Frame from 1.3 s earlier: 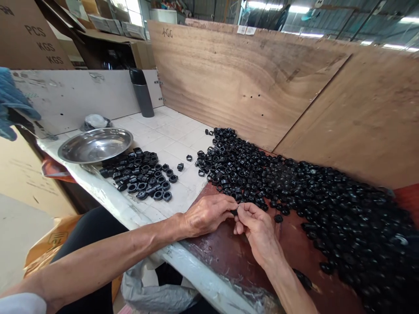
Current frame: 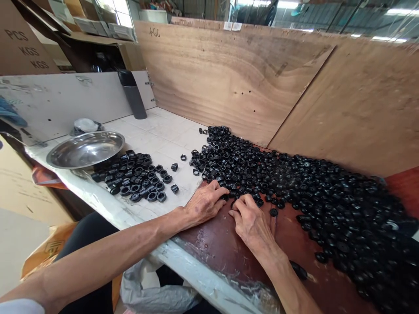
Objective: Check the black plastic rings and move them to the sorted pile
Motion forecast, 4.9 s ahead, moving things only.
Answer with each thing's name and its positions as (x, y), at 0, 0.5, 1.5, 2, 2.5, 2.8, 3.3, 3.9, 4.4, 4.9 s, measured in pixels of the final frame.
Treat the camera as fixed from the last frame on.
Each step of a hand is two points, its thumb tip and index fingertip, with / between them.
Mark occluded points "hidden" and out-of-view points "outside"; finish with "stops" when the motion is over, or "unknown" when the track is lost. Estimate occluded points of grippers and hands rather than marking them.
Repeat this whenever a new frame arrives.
black plastic ring: (226, 197) (228, 202) (228, 201) (233, 198) (232, 199) (233, 201) (231, 198) (231, 199) (222, 208) (170, 190)
left hand: (223, 200)/(229, 193) (223, 201)/(226, 200) (226, 207)/(233, 196) (233, 202)/(234, 194) (232, 203)/(234, 196) (235, 206)/(236, 198) (233, 202)/(234, 195) (233, 203)/(234, 195) (217, 211)/(230, 207) (203, 201)/(205, 199)
right hand: (235, 209)/(233, 213) (231, 206)/(228, 202) (232, 203)/(235, 200) (237, 201)/(239, 193) (235, 203)/(234, 204) (239, 201)/(237, 202) (236, 204)/(236, 216) (234, 204)/(235, 206) (235, 202)/(237, 212) (248, 223)/(244, 229)

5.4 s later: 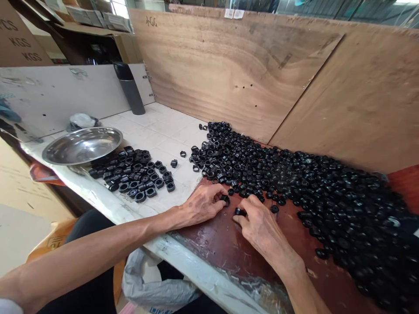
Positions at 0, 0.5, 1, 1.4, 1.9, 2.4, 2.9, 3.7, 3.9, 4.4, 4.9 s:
black plastic ring: (225, 200) (214, 199) (217, 206) (224, 203) (225, 201) (225, 202) (225, 202) (223, 200) (223, 200) stops
left hand: (224, 201)/(228, 197) (213, 205)/(221, 196) (216, 210)/(222, 204) (226, 209)/(227, 201) (227, 206)/(226, 198) (225, 208)/(227, 201) (225, 206)/(227, 200) (223, 205)/(226, 198) (223, 204)/(226, 197) (225, 205)/(227, 199) (225, 208)/(228, 199)
right hand: (240, 214)/(241, 216) (234, 219)/(233, 218) (231, 217)/(231, 212) (228, 207)/(228, 201) (229, 205)/(228, 201) (226, 204)/(229, 210) (228, 206)/(227, 205) (230, 205)/(234, 224) (226, 208)/(231, 219) (229, 205)/(228, 203) (230, 202)/(231, 206)

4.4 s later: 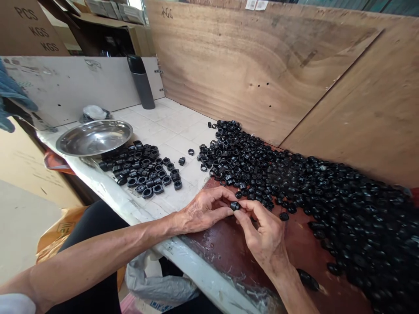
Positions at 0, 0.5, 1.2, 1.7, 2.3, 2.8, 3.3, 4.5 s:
black plastic ring: (235, 206) (235, 208) (194, 201) (170, 197) stops
black plastic ring: hidden hidden (230, 214) (231, 222) (229, 225) (235, 209) (239, 206) (240, 204)
left hand: (235, 209)/(237, 203) (235, 213)/(238, 204) (191, 203)/(190, 207) (218, 212)/(226, 202) (231, 233)/(237, 219) (230, 217)/(238, 204) (237, 214)/(240, 202) (238, 210)/(241, 202)
right hand: (239, 210)/(237, 207) (240, 207)/(240, 211) (228, 217)/(227, 206) (255, 207)/(257, 212) (251, 219)/(248, 218) (240, 214)/(244, 217) (241, 209)/(241, 206) (244, 209)/(250, 231)

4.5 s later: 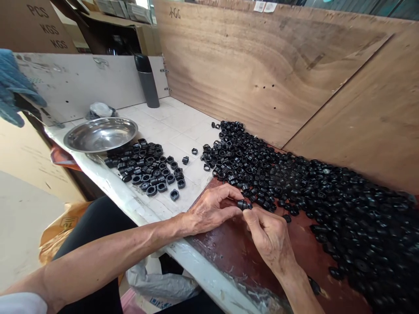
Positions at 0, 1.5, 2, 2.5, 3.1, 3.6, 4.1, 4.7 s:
black plastic ring: (243, 205) (234, 214) hidden hidden hidden hidden hidden hidden
handful of black plastic rings: (151, 174) (151, 174) (151, 174) (151, 174) (155, 177) (161, 168) (153, 156) (115, 125)
handful of black plastic rings: hidden hidden hidden hidden (84, 130) (84, 130) (84, 130) (112, 134)
left hand: (242, 211)/(245, 203) (229, 220)/(237, 213) (221, 223)/(228, 224) (172, 201)/(175, 187) (142, 181)/(119, 155) (151, 159)/(147, 153) (132, 140)/(146, 146) (95, 108)/(106, 116)
right hand: (247, 210)/(253, 232) (235, 209)/(235, 224) (232, 209)/(232, 228) (217, 225)/(221, 214) (143, 196)/(169, 162) (147, 174)/(157, 155) (144, 145)/(152, 148) (110, 110)/(114, 117)

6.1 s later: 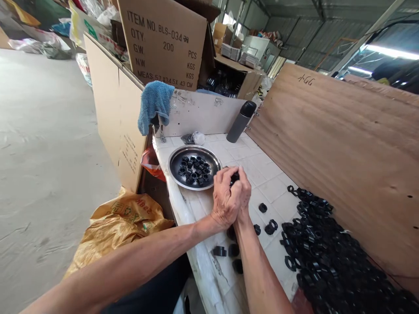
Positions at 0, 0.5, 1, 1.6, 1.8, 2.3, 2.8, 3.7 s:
handful of black plastic rings: (234, 180) (212, 172) hidden hidden hidden hidden hidden hidden
handful of black plastic rings: hidden (234, 237) (234, 237) (242, 203) (240, 201) (218, 166) hidden hidden
left hand: (236, 182)/(239, 169) (215, 174)/(215, 165) (228, 264)/(229, 209) (240, 206)/(246, 201) (241, 193)/(247, 195) (225, 156)/(227, 162) (212, 207)/(214, 188) (223, 194)/(233, 179)
right hand: (226, 170)/(228, 167) (230, 166)/(224, 168) (254, 241)/(257, 228) (241, 203)/(244, 194) (247, 191)/(238, 189) (231, 158)/(221, 156) (215, 191)/(222, 166) (227, 179)/(227, 171)

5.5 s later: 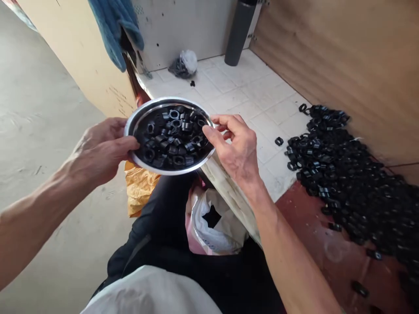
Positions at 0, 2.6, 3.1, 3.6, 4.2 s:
shallow steel bowl: (172, 135) hidden hidden (222, 113) (222, 113)

